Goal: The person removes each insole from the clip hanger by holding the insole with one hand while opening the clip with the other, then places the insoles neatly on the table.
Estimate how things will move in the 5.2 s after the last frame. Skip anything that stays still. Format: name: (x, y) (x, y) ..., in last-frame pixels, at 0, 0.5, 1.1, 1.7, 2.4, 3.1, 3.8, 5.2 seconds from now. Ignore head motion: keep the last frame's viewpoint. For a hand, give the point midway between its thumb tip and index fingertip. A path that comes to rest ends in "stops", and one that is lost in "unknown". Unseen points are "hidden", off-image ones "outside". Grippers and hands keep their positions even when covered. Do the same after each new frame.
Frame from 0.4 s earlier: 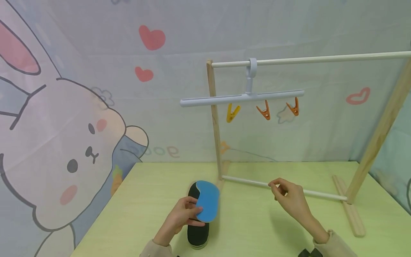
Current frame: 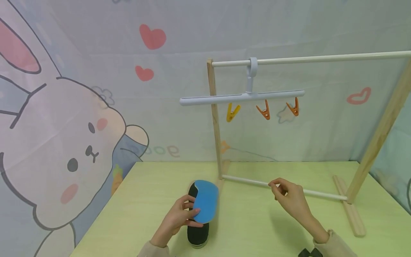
blue insole: (205, 201) (203, 203) (201, 205) (201, 207) (200, 210) stops
left hand: (199, 200) (196, 203) (194, 206) (194, 211) (191, 214) (191, 216) (190, 223) (193, 221)

